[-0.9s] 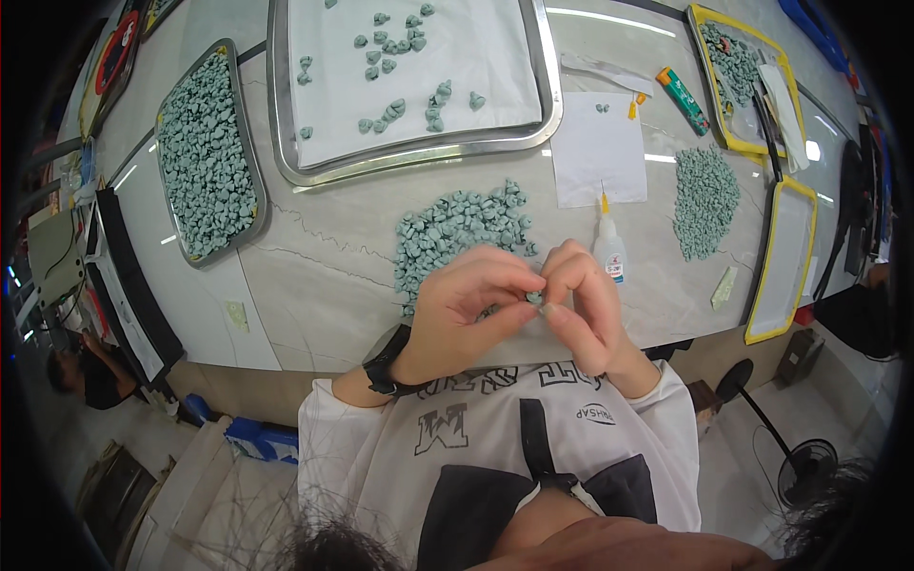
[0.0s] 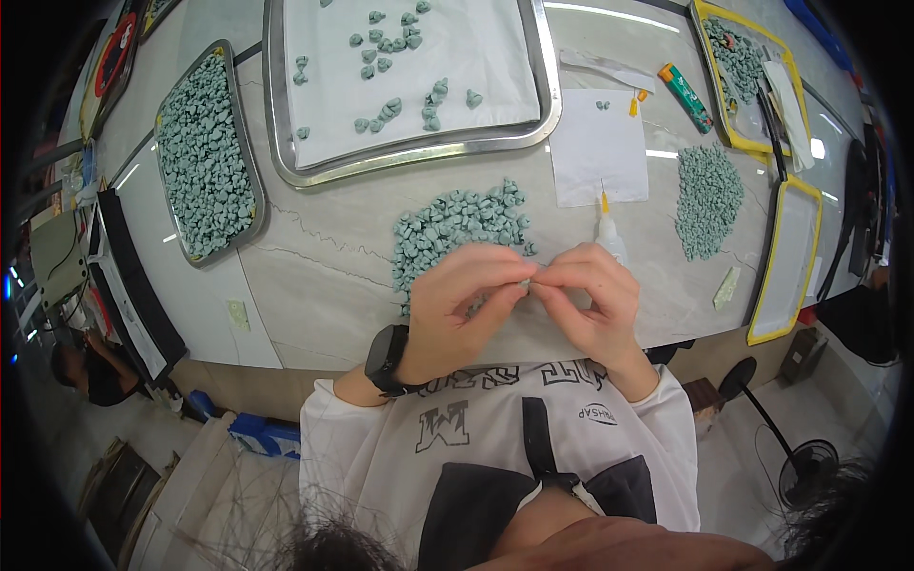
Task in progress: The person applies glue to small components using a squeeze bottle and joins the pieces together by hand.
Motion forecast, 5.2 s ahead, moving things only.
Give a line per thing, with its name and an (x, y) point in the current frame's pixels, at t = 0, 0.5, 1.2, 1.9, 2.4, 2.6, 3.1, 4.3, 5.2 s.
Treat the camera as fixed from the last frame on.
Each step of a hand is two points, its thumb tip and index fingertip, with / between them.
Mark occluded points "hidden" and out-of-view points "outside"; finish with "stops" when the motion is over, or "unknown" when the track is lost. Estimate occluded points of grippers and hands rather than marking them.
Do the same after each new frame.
white squeeze glue bottle with yellow nozzle: (610, 243) (610, 243) (626, 325) (613, 340) (611, 336) (615, 338) (597, 267) (607, 221) (607, 221)
small green bud-shaped component: (527, 285) (521, 179) (501, 32) stops
small green bud-shaped component: hidden hidden hidden (533, 261) (533, 269) (534, 267) (518, 260) (554, 304) (545, 296)
left hand: (513, 290)/(528, 268) (426, 195)/(427, 150) (453, 313)/(462, 288) (522, 278)/(538, 241) (517, 281)/(538, 248) (520, 282)/(538, 247) (510, 282)/(513, 221) (537, 320)/(556, 258) (533, 311)/(552, 278)
right hand: (539, 285)/(543, 275) (593, 277)/(614, 247) (567, 341)/(607, 292) (614, 387)/(578, 299) (600, 359)/(568, 296) (600, 353)/(570, 295) (621, 267)/(611, 225) (595, 260)/(598, 252) (560, 294)/(574, 283)

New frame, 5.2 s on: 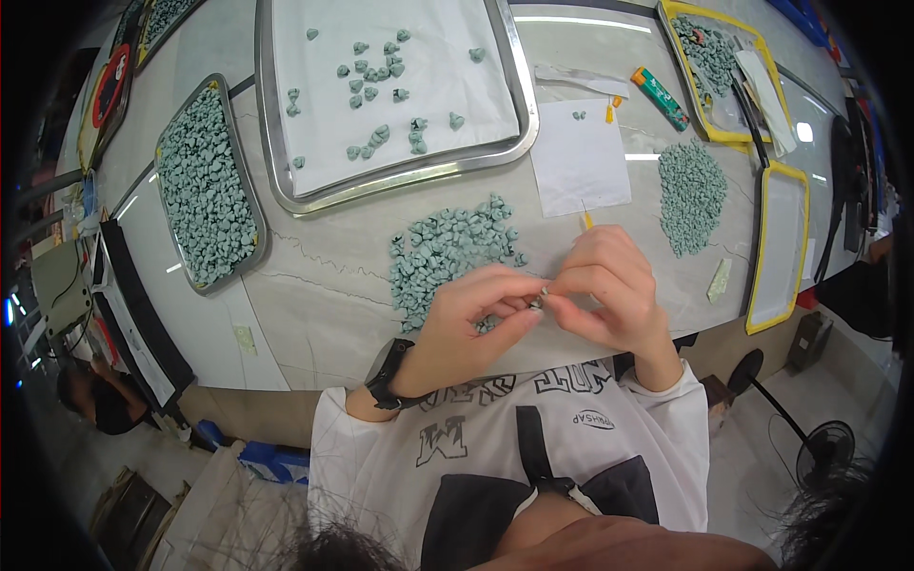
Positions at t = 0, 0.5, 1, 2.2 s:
small green bud-shaped component: (536, 303) (531, 297) (518, 288) (520, 284)
left hand: (526, 318)/(542, 285) (527, 322)/(542, 287) (518, 307)/(525, 276) (507, 295)/(516, 270)
right hand: (550, 300)/(561, 287) (529, 298)/(549, 287) (532, 292)/(552, 284) (535, 288)/(540, 278)

